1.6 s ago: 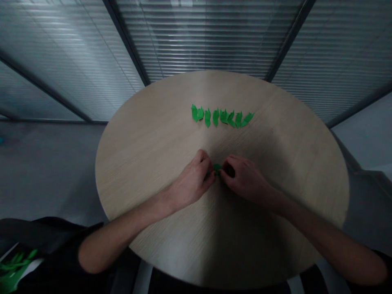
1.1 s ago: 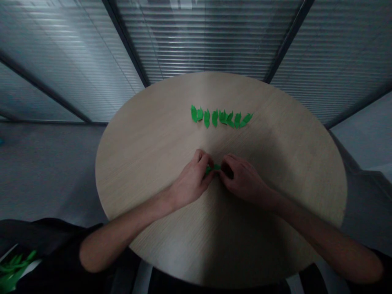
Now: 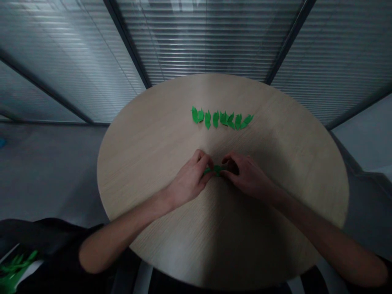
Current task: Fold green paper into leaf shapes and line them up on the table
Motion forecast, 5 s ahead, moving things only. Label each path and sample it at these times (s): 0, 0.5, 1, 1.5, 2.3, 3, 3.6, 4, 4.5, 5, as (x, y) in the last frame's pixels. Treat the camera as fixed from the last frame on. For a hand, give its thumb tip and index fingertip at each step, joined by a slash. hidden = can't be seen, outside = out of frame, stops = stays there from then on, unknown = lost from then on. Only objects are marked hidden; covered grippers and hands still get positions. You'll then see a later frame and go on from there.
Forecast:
left hand: (212, 172)/(212, 170) (215, 174)/(212, 172) (215, 176)/(217, 172) (212, 173)/(219, 172) (215, 178)/(216, 175) (214, 176)/(215, 176) (214, 175)/(213, 179) (213, 174)/(211, 177) stops
right hand: (222, 172)/(222, 165) (222, 174)/(223, 169) (224, 176)/(218, 175) (223, 176)/(219, 169) (223, 175)/(219, 173) (219, 174)/(218, 176) (219, 176)/(217, 177) (219, 173)/(220, 175) stops

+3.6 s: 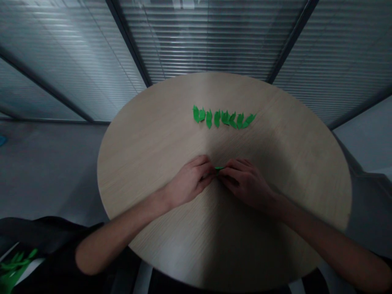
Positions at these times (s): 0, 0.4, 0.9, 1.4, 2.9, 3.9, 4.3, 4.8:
left hand: (215, 175)/(215, 179) (215, 175)/(212, 177) (216, 172)/(212, 176) (215, 173)/(212, 176) (214, 170)/(210, 176) (213, 172)/(209, 171) stops
right hand: (221, 176)/(219, 177) (221, 174)/(221, 176) (221, 172)/(223, 175) (225, 172)/(222, 177) (222, 171)/(225, 175) (221, 171)/(227, 173) stops

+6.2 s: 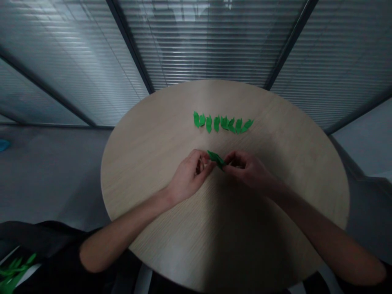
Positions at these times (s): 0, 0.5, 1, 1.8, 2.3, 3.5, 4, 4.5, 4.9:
left hand: (213, 163)/(209, 164) (220, 167)/(213, 176) (220, 167)/(215, 174) (221, 166)/(213, 165) (218, 164)/(213, 163) (219, 164)/(214, 168) (220, 167)/(214, 170) (216, 166)/(211, 173) (216, 166)/(212, 170)

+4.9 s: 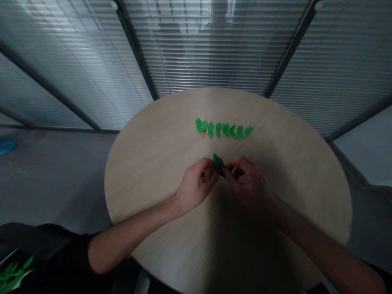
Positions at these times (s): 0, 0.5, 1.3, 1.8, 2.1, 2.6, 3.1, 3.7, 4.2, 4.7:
left hand: (217, 172)/(214, 176) (217, 173)/(215, 176) (221, 168)/(220, 172) (221, 166)/(218, 171) (220, 164)/(216, 168) (223, 169)/(218, 173) (222, 170)/(219, 170) (222, 170)/(220, 169) (220, 171)/(212, 167) (222, 174)/(218, 172)
right hand: (226, 170)/(226, 170) (224, 169)/(225, 170) (228, 170)/(221, 167) (229, 170)/(218, 166) (230, 176)/(217, 166) (228, 170)/(227, 171) (225, 170)/(224, 170) (225, 171)/(227, 166) (223, 170)/(226, 168) (223, 173)/(224, 172)

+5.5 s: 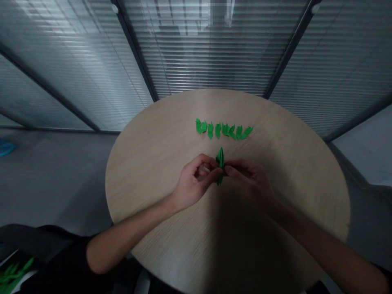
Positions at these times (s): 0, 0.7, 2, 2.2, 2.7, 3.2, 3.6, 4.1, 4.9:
left hand: (222, 171)/(216, 170) (223, 173)/(214, 167) (219, 168)/(213, 167) (221, 169)/(216, 170) (221, 167)/(213, 175) (218, 166)/(214, 170) (217, 162)/(216, 167) (223, 172)/(215, 175) (223, 168)/(216, 168)
right hand: (224, 168)/(221, 167) (224, 166)/(222, 167) (225, 165)/(222, 166) (224, 165)/(221, 167) (223, 170)/(219, 169) (222, 172)/(216, 173) (224, 166)/(221, 169) stops

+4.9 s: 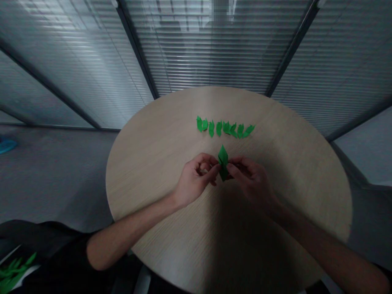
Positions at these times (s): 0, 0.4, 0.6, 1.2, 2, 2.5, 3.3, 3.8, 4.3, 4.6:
left hand: (224, 166)/(217, 166) (223, 170)/(215, 170) (221, 169)/(217, 171) (221, 170)/(218, 173) (220, 169)/(216, 174) (222, 172)/(217, 173) (223, 172)/(217, 171) stops
right hand: (226, 164)/(224, 167) (223, 167)/(223, 167) (223, 169)/(223, 168) (221, 171)/(223, 169) (222, 173)/(222, 171) (222, 167)/(225, 168) (224, 170)/(227, 170) (226, 171)/(226, 172) (221, 174)/(223, 171) (226, 169)/(226, 170)

